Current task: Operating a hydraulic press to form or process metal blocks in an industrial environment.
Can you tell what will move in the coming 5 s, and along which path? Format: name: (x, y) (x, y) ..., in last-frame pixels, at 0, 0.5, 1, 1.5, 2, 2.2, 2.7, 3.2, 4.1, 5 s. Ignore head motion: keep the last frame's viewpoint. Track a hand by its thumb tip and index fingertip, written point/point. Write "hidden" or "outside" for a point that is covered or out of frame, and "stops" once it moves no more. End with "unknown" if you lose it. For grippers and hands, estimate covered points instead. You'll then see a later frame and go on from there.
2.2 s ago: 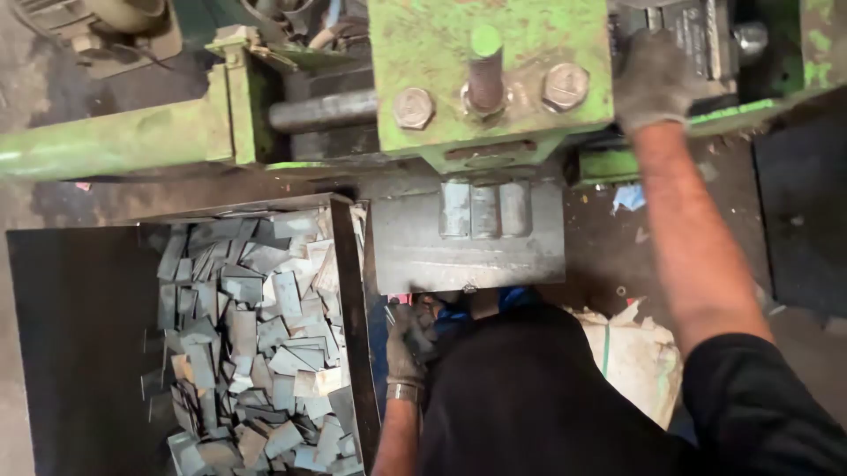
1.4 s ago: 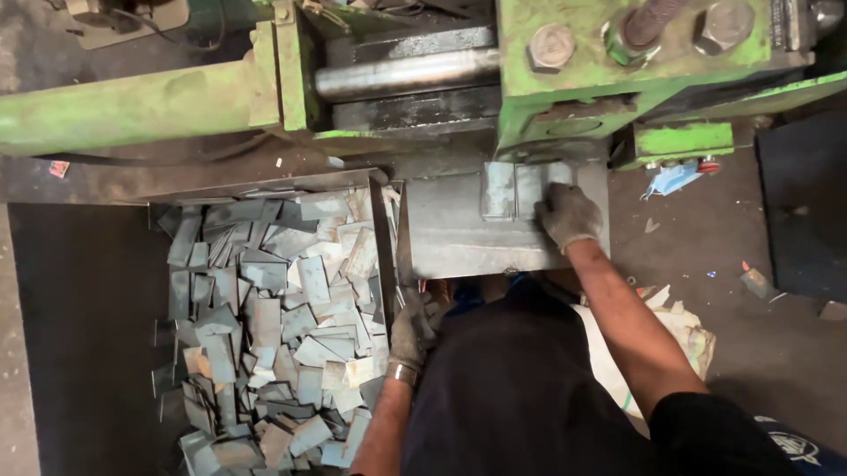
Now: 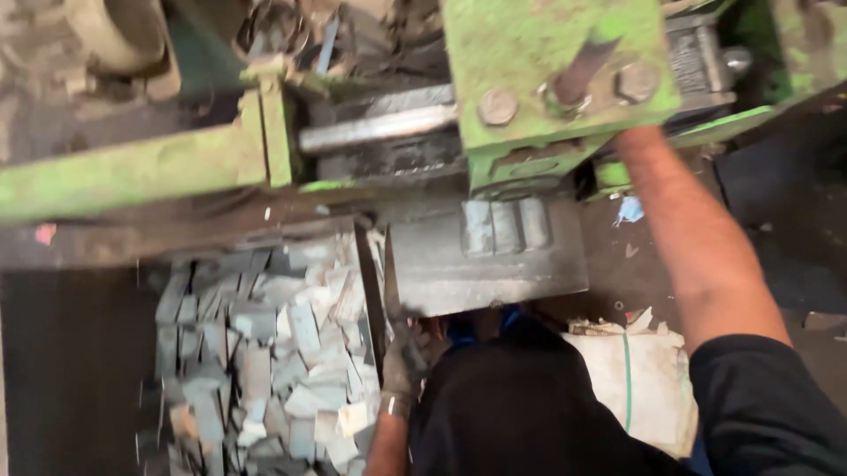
curved grey metal plate: hidden (517, 251) (470, 229) (466, 231) (485, 223) stops
light grey metal plate: (410, 350) (415, 351) (405, 373) (401, 366) (470, 328) (498, 331) (642, 211) (696, 72) hidden (615, 66)
left hand: (398, 331)/(412, 322) (408, 332)/(421, 327) (397, 359)/(406, 349) (399, 349)/(412, 344) (446, 313)/(462, 310) (476, 309)/(483, 302) (486, 283)/(516, 266) (426, 344)/(452, 325) (439, 340)/(462, 323) (450, 333)/(476, 317)
right hand: (633, 96)/(665, 54) (537, 264)/(537, 252) (458, 262)/(466, 239) (454, 263)/(456, 228) (470, 359)/(465, 286) (497, 362)/(496, 295) (626, 246)/(636, 161) (706, 108)/(662, 30) (617, 110)/(584, 58) (623, 79)/(635, 48)

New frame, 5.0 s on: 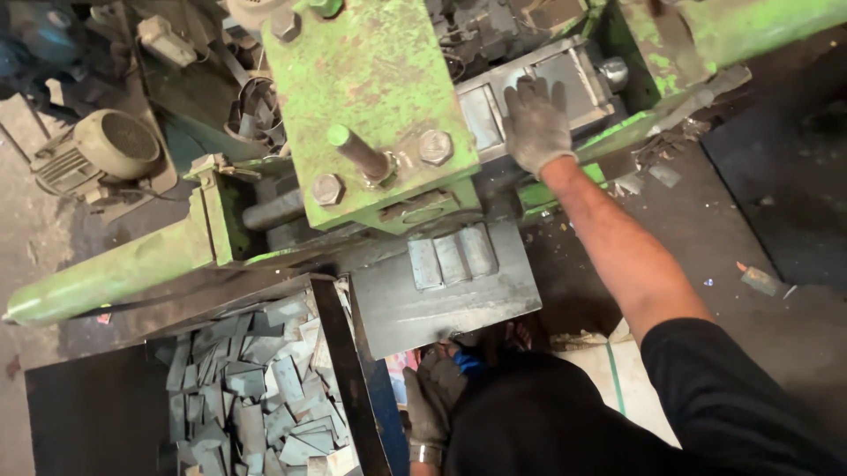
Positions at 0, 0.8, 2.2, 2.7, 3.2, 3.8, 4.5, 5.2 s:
blue-grey metal plate: (513, 85) (492, 103) stops
pale grey metal plate: hidden hidden hidden hidden hidden hidden (442, 332) (497, 307)
left hand: (405, 369)/(435, 350) (379, 395)/(408, 371) (342, 420)/(328, 426) (341, 406)/(321, 420) (336, 445)/(329, 455) outside/(276, 463) (443, 308)/(449, 283) (392, 237)/(385, 223)
right hand: (508, 120)/(512, 92) (566, 195)/(582, 167) (617, 312)/(614, 308) (425, 344)/(420, 330) (321, 392)/(321, 370) (333, 339)/(329, 341) (439, 365)/(388, 297) (483, 335)/(485, 265)

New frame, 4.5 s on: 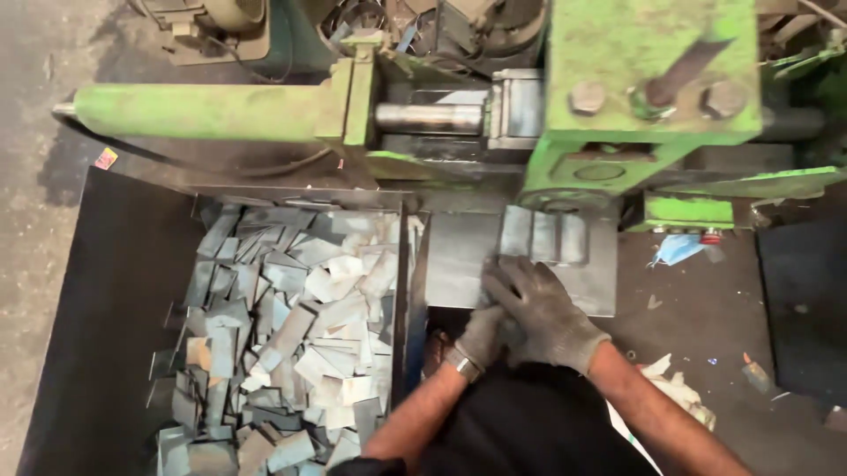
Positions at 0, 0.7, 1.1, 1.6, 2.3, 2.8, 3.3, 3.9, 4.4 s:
light grey metal plate: (524, 108) (524, 108) (489, 120) (459, 216) (496, 307) (498, 312) (499, 300) (500, 281) (500, 281)
blue-grey metal plate: (566, 132) (566, 132) (566, 132) (566, 132) (566, 132) (566, 132) (566, 132) (475, 128) (431, 121)
pale grey metal plate: (510, 324) (569, 320) (596, 354) (584, 361) (583, 367) (578, 366) (572, 356) (575, 350) (581, 353)
left hand: (508, 301)/(515, 281) (492, 216)/(485, 199) (501, 125)/(470, 99) (448, 240)/(443, 202) (491, 321)/(479, 271) (487, 328)/(492, 279) (490, 323)/(498, 285) (490, 134)/(462, 114) (432, 119)/(427, 122)
right hand: (510, 355)/(484, 271) (547, 341)/(569, 276) (570, 363)/(613, 319) (560, 373)/(600, 328) (558, 382)/(596, 337) (556, 378)/(591, 333) (551, 371)/(581, 324) (551, 366)/(584, 320) (558, 368)/(592, 322)

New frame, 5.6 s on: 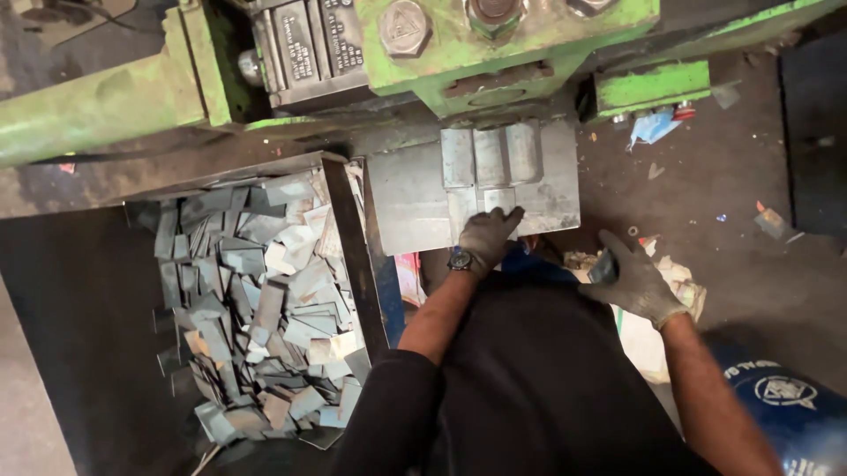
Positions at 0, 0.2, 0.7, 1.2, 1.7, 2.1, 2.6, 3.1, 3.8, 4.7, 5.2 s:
dark grey metal plate: (347, 48) (347, 48) (347, 48) (347, 48) (339, 17) outside (317, 6) (514, 212) (526, 197) (515, 209) (509, 216)
pale grey metal plate: (602, 267) (606, 267) (604, 264) (574, 269) (570, 274) (590, 274) (607, 271) (620, 261) (629, 278) (477, 253) (375, 186)
left hand: (514, 245)/(520, 209) (512, 247)/(517, 214) (497, 244)/(516, 216) (496, 244)/(508, 223) (402, 50)/(368, 18) (399, 24)/(380, 5) (345, 45)/(321, 24) (504, 228)/(494, 208) (515, 230)/(521, 187) (464, 209)/(488, 196) (385, 211)/(353, 189)
right hand: (582, 292)/(603, 229) (588, 290)/(608, 227) (584, 289)/(603, 226) (552, 293)/(578, 233) (542, 295)/(575, 237) (558, 293)/(598, 241) (584, 291)/(616, 238) (599, 281)/(626, 225) (609, 300)/(636, 244) (478, 289)/(451, 215) (371, 215)/(332, 138)

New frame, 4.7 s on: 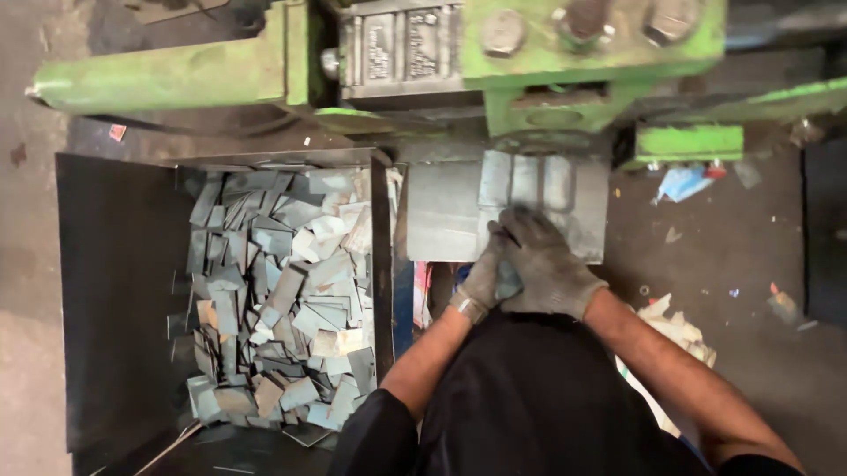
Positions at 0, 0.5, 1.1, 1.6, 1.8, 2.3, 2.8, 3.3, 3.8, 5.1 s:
pale grey metal plate: (507, 275) (431, 190) (395, 66) (401, 64) (401, 64) (401, 64) (401, 64) (401, 64) (401, 64) hidden
light blue metal plate: hidden hidden hidden (417, 61) (436, 58) (444, 52) (444, 52) (444, 52) (444, 52) hidden
mottled blue metal plate: hidden hidden hidden hidden hidden (509, 51) (508, 33) (505, 47) (505, 47) hidden
left hand: (499, 234)/(523, 227) (429, 220)/(404, 196) (421, 233)/(398, 210) (417, 232)/(395, 209) (418, 233)/(397, 209) (421, 232)/(400, 209) (419, 233)/(399, 209) (417, 232)/(399, 210) (421, 225)/(404, 210) (360, 308)/(331, 323)
right hand: (508, 303)/(495, 229) (423, 215)/(405, 141) (402, 101)/(370, 20) (430, 92)/(399, 15) (450, 94)/(420, 18) (512, 79)/(483, 20) (448, 73)/(439, 33) (394, 80)/(393, 39) (447, 192)/(448, 172) (640, 216)/(644, 222)

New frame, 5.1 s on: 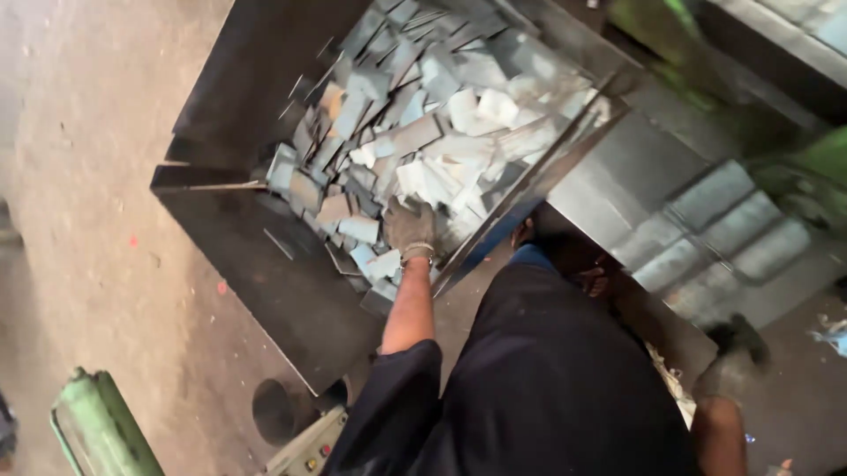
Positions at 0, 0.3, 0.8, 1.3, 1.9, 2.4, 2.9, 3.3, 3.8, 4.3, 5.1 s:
mottled blue metal plate: hidden hidden hidden hidden hidden hidden hidden hidden (800, 371) (733, 336) (778, 351)
bunch of grey metal plates: hidden hidden (396, 202) (372, 249) (429, 188) (621, 309) (590, 253) (553, 263) (547, 272) (523, 263) (523, 258)
left hand: (429, 201)/(395, 192) (438, 195)/(406, 194) (404, 200)/(391, 196) (359, 249)/(369, 234) (415, 205)/(455, 188) (607, 292)/(603, 297) (590, 271)/(596, 263) (556, 275)/(557, 277) (557, 286)/(555, 268) (531, 272)/(532, 268) (527, 266)/(528, 260)
right hand: (738, 334)/(735, 340) (623, 224)/(632, 203) (452, 195)/(447, 157) (387, 167)/(368, 156) (422, 210)/(423, 195) (608, 334)/(685, 281) outside outside (793, 377)/(816, 374) (714, 342)/(747, 343) outside

